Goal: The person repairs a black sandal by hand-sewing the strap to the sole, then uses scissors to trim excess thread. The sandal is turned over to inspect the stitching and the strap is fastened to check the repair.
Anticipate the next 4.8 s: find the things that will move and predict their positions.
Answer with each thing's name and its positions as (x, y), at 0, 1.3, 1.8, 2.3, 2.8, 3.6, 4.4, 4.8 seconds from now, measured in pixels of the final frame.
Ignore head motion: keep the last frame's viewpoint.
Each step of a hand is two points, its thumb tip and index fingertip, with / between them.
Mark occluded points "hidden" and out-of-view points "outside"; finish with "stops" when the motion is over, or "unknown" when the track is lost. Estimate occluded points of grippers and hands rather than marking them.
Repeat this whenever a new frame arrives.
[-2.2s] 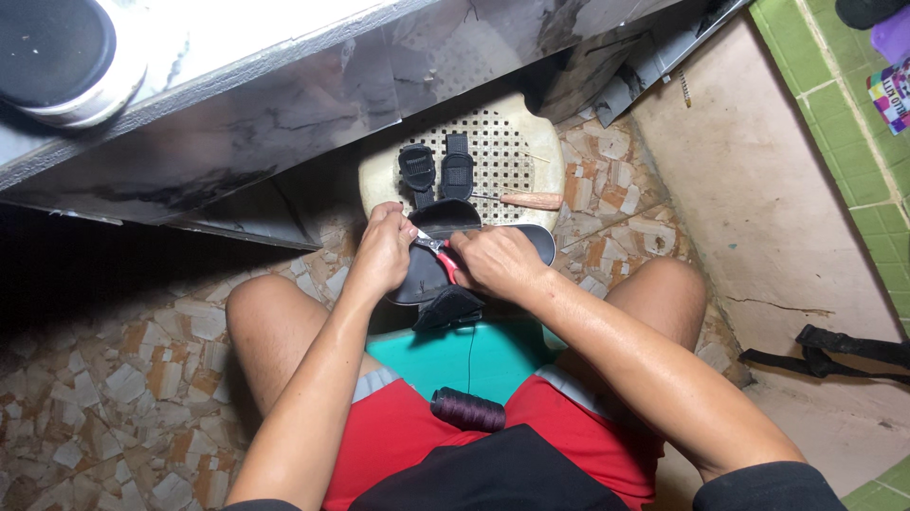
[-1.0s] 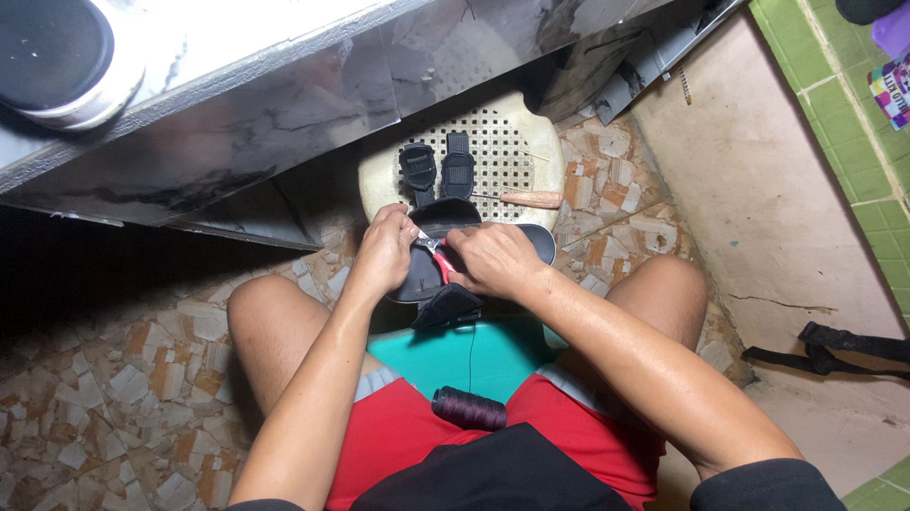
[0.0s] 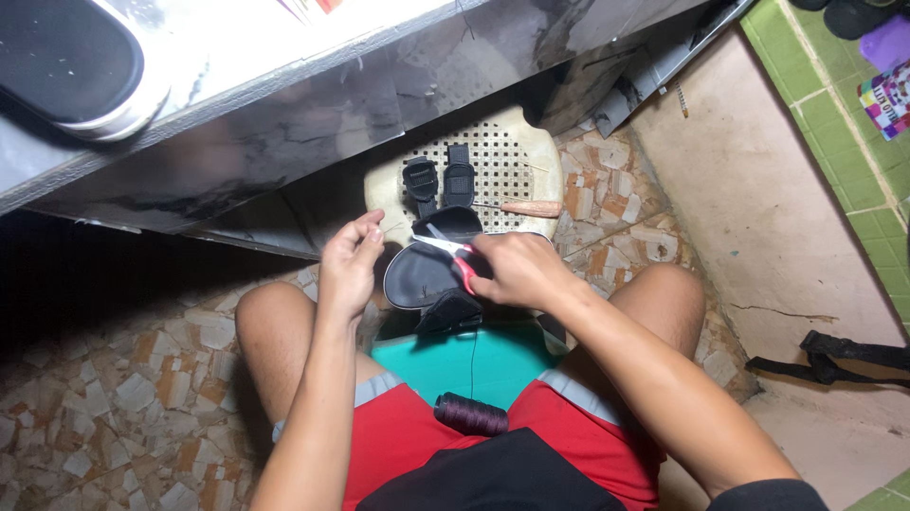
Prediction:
red-handled scissors: (458, 251) (495, 170) (500, 119) (502, 246) (499, 249) (483, 254) (478, 252) (471, 246)
black sandal with open straps: (448, 273) (448, 273) (448, 273) (473, 253) (472, 262) (465, 262) (461, 263) (458, 264)
left hand: (379, 229)/(387, 236) outside (418, 11)/outside (427, 259)/(430, 244) (442, 255)/(442, 254) (420, 240)/(420, 233) (419, 250)/(416, 241) (405, 238)/(400, 248)
right hand: (473, 281)/(483, 255) (484, 218)/(494, 171) (491, 166)/(501, 126) (503, 278)/(508, 250) (505, 281)/(507, 253) (492, 284)/(494, 260) (491, 279)/(493, 259) (487, 267)/(498, 251)

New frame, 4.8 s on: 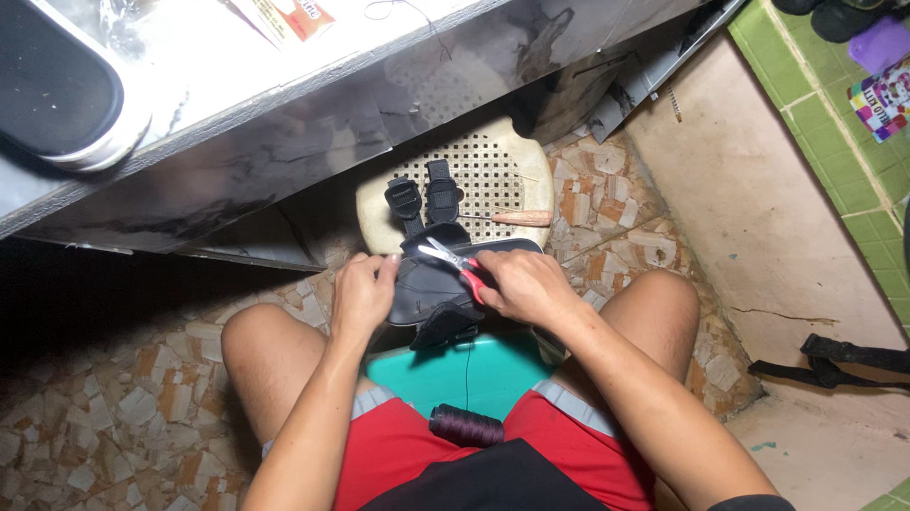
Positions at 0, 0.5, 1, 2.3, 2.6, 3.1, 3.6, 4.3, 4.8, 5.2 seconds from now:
red-handled scissors: (461, 265) (451, 282) (449, 282) (441, 283) stops
left hand: (395, 257)/(392, 267) (399, 270)/(396, 273) (402, 279)/(403, 287) (415, 288)/(413, 288) (416, 286)/(414, 288) (419, 285)/(416, 286) (420, 287)/(417, 286) (416, 285)/(412, 291) stops
right hand: (476, 287)/(487, 270) (472, 303)/(480, 281) (468, 300)/(476, 278) (465, 307)/(468, 275) (460, 304)/(463, 273) (460, 291)/(461, 275) (462, 291)/(461, 277) (464, 294)/(465, 278) (461, 303)/(469, 281) (462, 292)/(463, 278)

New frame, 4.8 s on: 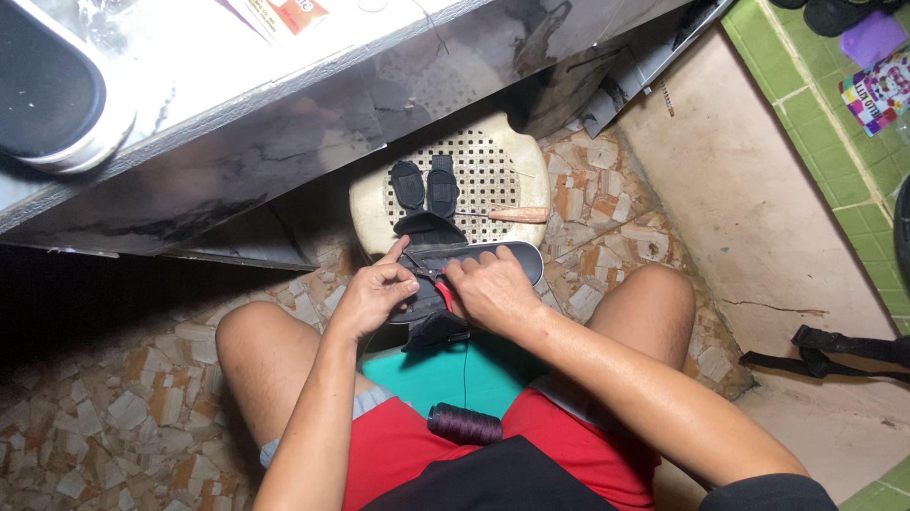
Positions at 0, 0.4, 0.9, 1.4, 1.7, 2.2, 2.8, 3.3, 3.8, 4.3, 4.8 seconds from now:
red-handled scissors: (437, 280) (432, 281) (432, 280) (433, 280) (432, 280) (434, 279) (434, 278) (433, 282) (432, 281) (435, 274) (452, 262)
right hand: (457, 301)/(465, 279) (458, 290)/(459, 276) (459, 289)/(458, 275) (460, 289)/(461, 279) (456, 297)/(461, 278) (461, 288)/(462, 279) (453, 300)/(464, 281) (450, 306)/(463, 283) (452, 306)/(465, 282) (457, 284)/(462, 281) (470, 268)/(474, 265)

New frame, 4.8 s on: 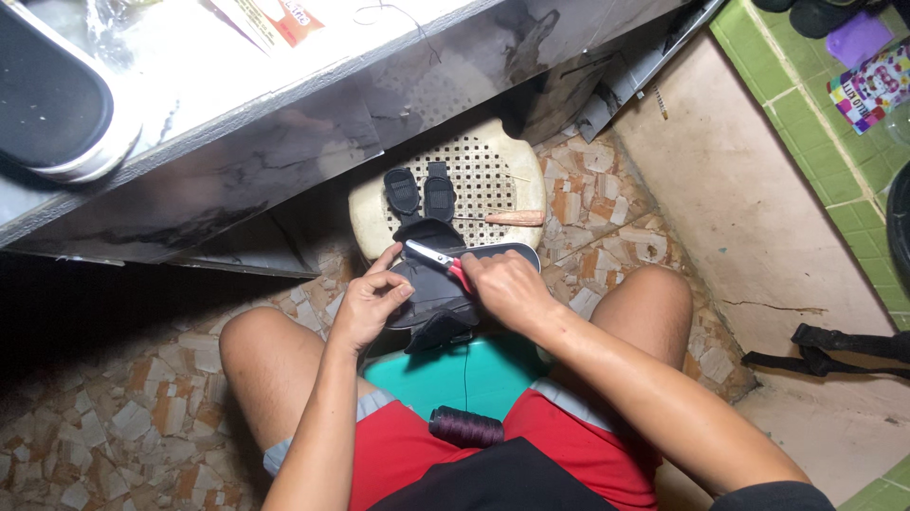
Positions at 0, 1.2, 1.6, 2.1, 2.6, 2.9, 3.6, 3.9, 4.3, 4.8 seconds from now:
red-handled scissors: (452, 265) outside outside outside stops
black thread strand: (465, 372) (443, 305) (436, 304) (468, 352) (474, 334) (463, 312) (458, 296) (457, 297) (456, 296) (467, 286)
left hand: (409, 290)/(409, 292) (406, 236)/(412, 231) (408, 243)/(417, 243) (447, 300)/(452, 302) (454, 325)/(458, 328) (449, 325)/(453, 328) (437, 311)/(439, 306) (437, 310)/(439, 306) (434, 303)/(432, 300) (459, 309)/(447, 265)
right hand: (470, 272)/(474, 269) outside outside (484, 233)/(452, 192) (483, 269)/(451, 266) (467, 278)/(463, 287) (477, 274)/(473, 277) stops

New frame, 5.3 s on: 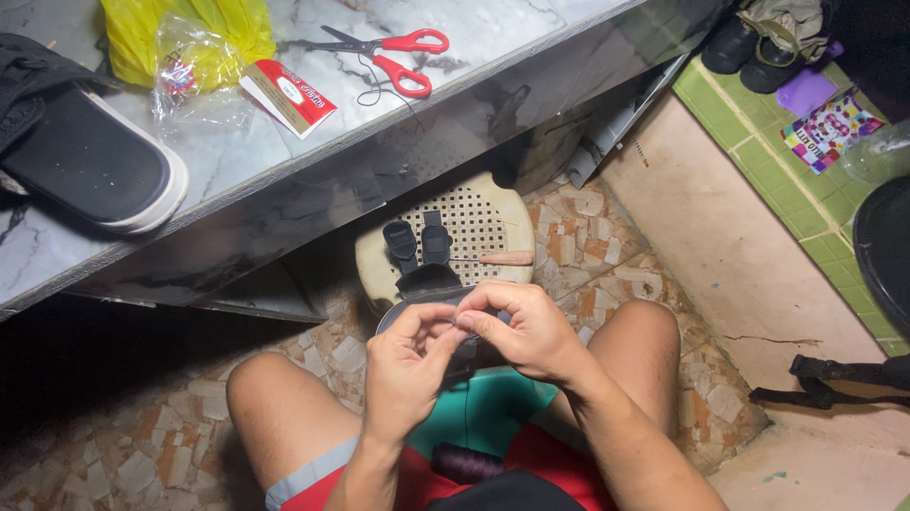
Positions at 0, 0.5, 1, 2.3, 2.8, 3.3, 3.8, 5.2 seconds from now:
black sandal with open straps: (439, 299) (439, 299) (439, 299) (439, 299) (439, 299) (439, 299) (428, 328) (424, 310)
black thread strand: (458, 326) (452, 323) (452, 321) (455, 310) (456, 392) (455, 422) stops
left hand: (461, 329)/(459, 311) (444, 324)/(446, 326) (446, 325)/(446, 324) (445, 293)/(451, 293) (408, 373)/(414, 374) (427, 408)/(431, 371) (424, 352)/(419, 338) (409, 321)/(331, 299)
right hand: (466, 317)/(461, 316) (465, 320)/(458, 315) (460, 311)/(467, 331) (454, 331)/(447, 325) (512, 400)/(515, 400) (462, 401)/(452, 378) (443, 296)/(455, 242) (458, 280)/(474, 272)

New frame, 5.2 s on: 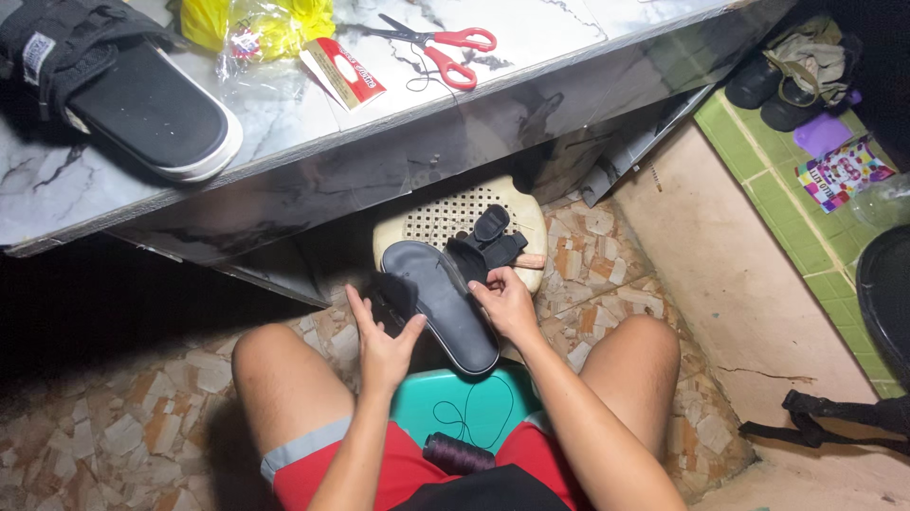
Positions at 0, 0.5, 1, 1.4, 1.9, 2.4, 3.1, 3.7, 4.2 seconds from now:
black sandal with open straps: (441, 308) (436, 306) (437, 291) (444, 302) (440, 333) (440, 352) (450, 358) (442, 340) (435, 335)
left hand: (419, 321)/(346, 291) (397, 309)/(401, 308) (374, 299)/(387, 285) (399, 299)/(389, 283) (415, 333)/(407, 309) (413, 365)/(410, 326) (378, 349)/(398, 312) (414, 343)/(407, 332) (398, 328)/(404, 334)
right hand: (470, 285)/(485, 280) (482, 279)/(483, 267) (482, 297)/(490, 271) (499, 288)/(523, 253) (507, 300)/(536, 255) (530, 326)/(537, 275) (498, 339)/(523, 266) (484, 348)/(560, 272) (487, 332)/(514, 299)

